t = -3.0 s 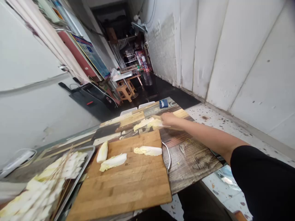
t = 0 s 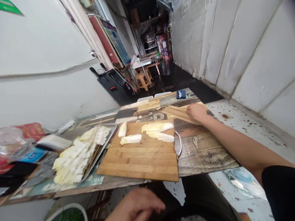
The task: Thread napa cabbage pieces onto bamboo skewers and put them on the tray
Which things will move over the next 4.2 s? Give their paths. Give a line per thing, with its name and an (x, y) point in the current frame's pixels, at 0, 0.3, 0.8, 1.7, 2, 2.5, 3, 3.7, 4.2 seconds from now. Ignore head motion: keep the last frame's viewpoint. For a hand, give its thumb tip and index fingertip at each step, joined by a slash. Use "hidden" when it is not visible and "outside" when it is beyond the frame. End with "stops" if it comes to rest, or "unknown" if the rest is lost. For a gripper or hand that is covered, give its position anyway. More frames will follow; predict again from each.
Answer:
napa cabbage leaf: (162, 137) (170, 138) (155, 135) (150, 168) (149, 171) (151, 170) (151, 170) (152, 171) (154, 173)
bamboo skewer: hidden hidden (173, 120) (157, 153) (161, 154) (161, 156) (162, 156) (165, 160) (165, 162)
left hand: (154, 206)/(167, 207) (165, 143)/(171, 138) (157, 133)/(156, 123) (152, 152)/(152, 151) (148, 154)/(148, 153) (150, 156)/(150, 154) (151, 157)/(151, 155) (154, 160)/(155, 160) (156, 164)/(156, 161)
right hand: (186, 112)/(189, 110) (186, 108)/(188, 108) (180, 123)/(170, 118) (169, 156)/(159, 151) (176, 158)/(166, 153) (176, 160)/(167, 155) (177, 161)/(168, 156) (183, 163)/(171, 159) (180, 165)/(171, 165)

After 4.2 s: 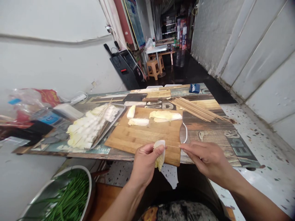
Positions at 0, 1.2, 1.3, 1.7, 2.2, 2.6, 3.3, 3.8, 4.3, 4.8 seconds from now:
napa cabbage leaf: (160, 154) (174, 165) (182, 153) (205, 136) (206, 139) (209, 139) (209, 141) (206, 142) (189, 140) (183, 145)
napa cabbage leaf: (165, 115) (165, 115) (165, 115) (173, 116) (171, 117) (172, 117) (165, 116) (164, 108) (149, 120) (150, 130)
bamboo skewer: (173, 146) (185, 151) (192, 148) (202, 124) (203, 126) (206, 127) (206, 129) (204, 129) (187, 129) (176, 130)
left hand: (165, 146)/(163, 145) (184, 156)/(183, 155) (185, 158)/(184, 148) (171, 121)/(176, 114) (170, 115)/(174, 113) (172, 116)/(171, 116) (170, 115)/(171, 113) (167, 106)/(170, 104) (154, 109)/(151, 112) (152, 120)/(150, 118)
right hand: (187, 152)/(178, 150) (191, 156)/(181, 155) (199, 151)/(190, 150) (222, 141)/(215, 137) (222, 143)/(217, 138) (226, 144)/(221, 139) (227, 146)/(221, 141) (225, 145)/(219, 141) (206, 142)/(197, 137) (201, 143)/(192, 139)

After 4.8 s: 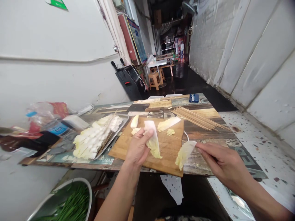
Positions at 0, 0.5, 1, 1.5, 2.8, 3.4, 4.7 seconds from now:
napa cabbage leaf: (185, 153) (186, 154) (187, 155) (190, 156) (186, 151) (178, 152) (213, 145)
napa cabbage leaf: (153, 139) (154, 140) (155, 139) (156, 140) (155, 142) (168, 146) (206, 139)
napa cabbage leaf: (168, 123) (168, 123) (168, 123) (168, 123) (168, 123) (168, 123) (173, 119)
bamboo skewer: (177, 139) (178, 138) (179, 139) (180, 140) (177, 137) (180, 140) (212, 136)
left hand: (155, 129)/(153, 128) (155, 129)/(154, 129) (156, 130)/(155, 129) (158, 132)/(156, 131) (158, 134)/(157, 133) (174, 140)/(173, 139) (173, 122)/(173, 120)
right hand: (202, 151)/(194, 147) (203, 151)/(193, 148) (205, 151)/(194, 150) (207, 150)/(196, 149) (201, 144)/(190, 141) (192, 146)/(181, 146) (231, 149)/(222, 144)

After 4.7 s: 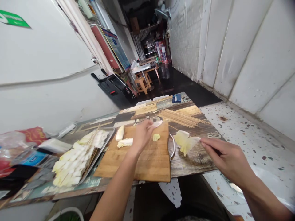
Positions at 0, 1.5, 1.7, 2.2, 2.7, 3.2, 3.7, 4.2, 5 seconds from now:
napa cabbage leaf: (191, 144) (177, 154) (177, 155) (178, 156) (178, 158) (173, 156) (178, 145) (192, 138) (179, 152)
napa cabbage leaf: (182, 140) (167, 150) (167, 150) (167, 151) (168, 152) (164, 152) (170, 140) (185, 131) (171, 147)
napa cabbage leaf: (156, 123) (141, 147) (141, 147) (139, 147) (142, 150) (146, 150) (162, 137) (179, 126) (163, 142)
small napa cabbage leaf: hidden (151, 128) (151, 128) (151, 128) (151, 128) (151, 128) (151, 128) (158, 123) (144, 140)
bamboo skewer: (189, 136) (174, 144) (174, 144) (175, 142) (175, 143) (171, 142) (178, 132) (194, 127) (177, 140)
left hand: (155, 127)/(156, 125) (144, 137)/(144, 136) (144, 138)/(144, 135) (144, 139)/(143, 137) (147, 142)/(146, 139) (151, 141)/(150, 139) (144, 139)/(145, 133) (160, 125)/(159, 123) (148, 132)/(148, 130)
right hand: (206, 145)/(198, 141) (191, 152)/(183, 150) (191, 152)/(184, 150) (193, 150)/(183, 148) (191, 147)/(181, 147) (186, 145)/(176, 144) (190, 138)/(183, 136) (208, 138)/(203, 135) (192, 146)/(184, 144)

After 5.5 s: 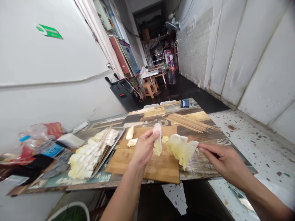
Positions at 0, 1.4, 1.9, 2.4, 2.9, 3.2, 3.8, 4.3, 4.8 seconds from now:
napa cabbage leaf: (189, 153) (192, 153) (191, 153) (192, 154) (192, 155) (192, 155) (192, 156) (194, 155) (195, 157)
bamboo skewer: (187, 141) (189, 141) (189, 142) (189, 142) (189, 143) (189, 143) (190, 143) (191, 141) (193, 140)
right hand: (203, 149)/(194, 147) (205, 148)/(196, 146) (204, 149)/(195, 146) (206, 149)/(197, 147) (205, 150)/(197, 147) (205, 150)/(196, 147) (205, 150)/(198, 147) (207, 148)/(197, 142) (208, 146)/(197, 143)

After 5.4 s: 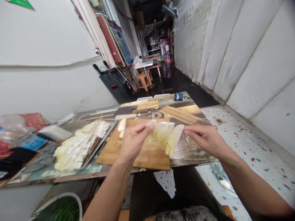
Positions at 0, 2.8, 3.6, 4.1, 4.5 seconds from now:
bamboo skewer: (174, 126) (85, 130) hidden hidden hidden
napa cabbage heart piece: (122, 125) (122, 125) (122, 125) (121, 118) (138, 109)
left hand: (154, 126)/(154, 121) (154, 192)/(155, 188) (140, 185)/(145, 178) (125, 117)/(123, 117) (138, 111)/(140, 109)
right hand: (186, 131)/(178, 129) (94, 126)/(92, 126) (183, 118)/(184, 119) (181, 116)/(181, 119) (137, 110)/(137, 109)

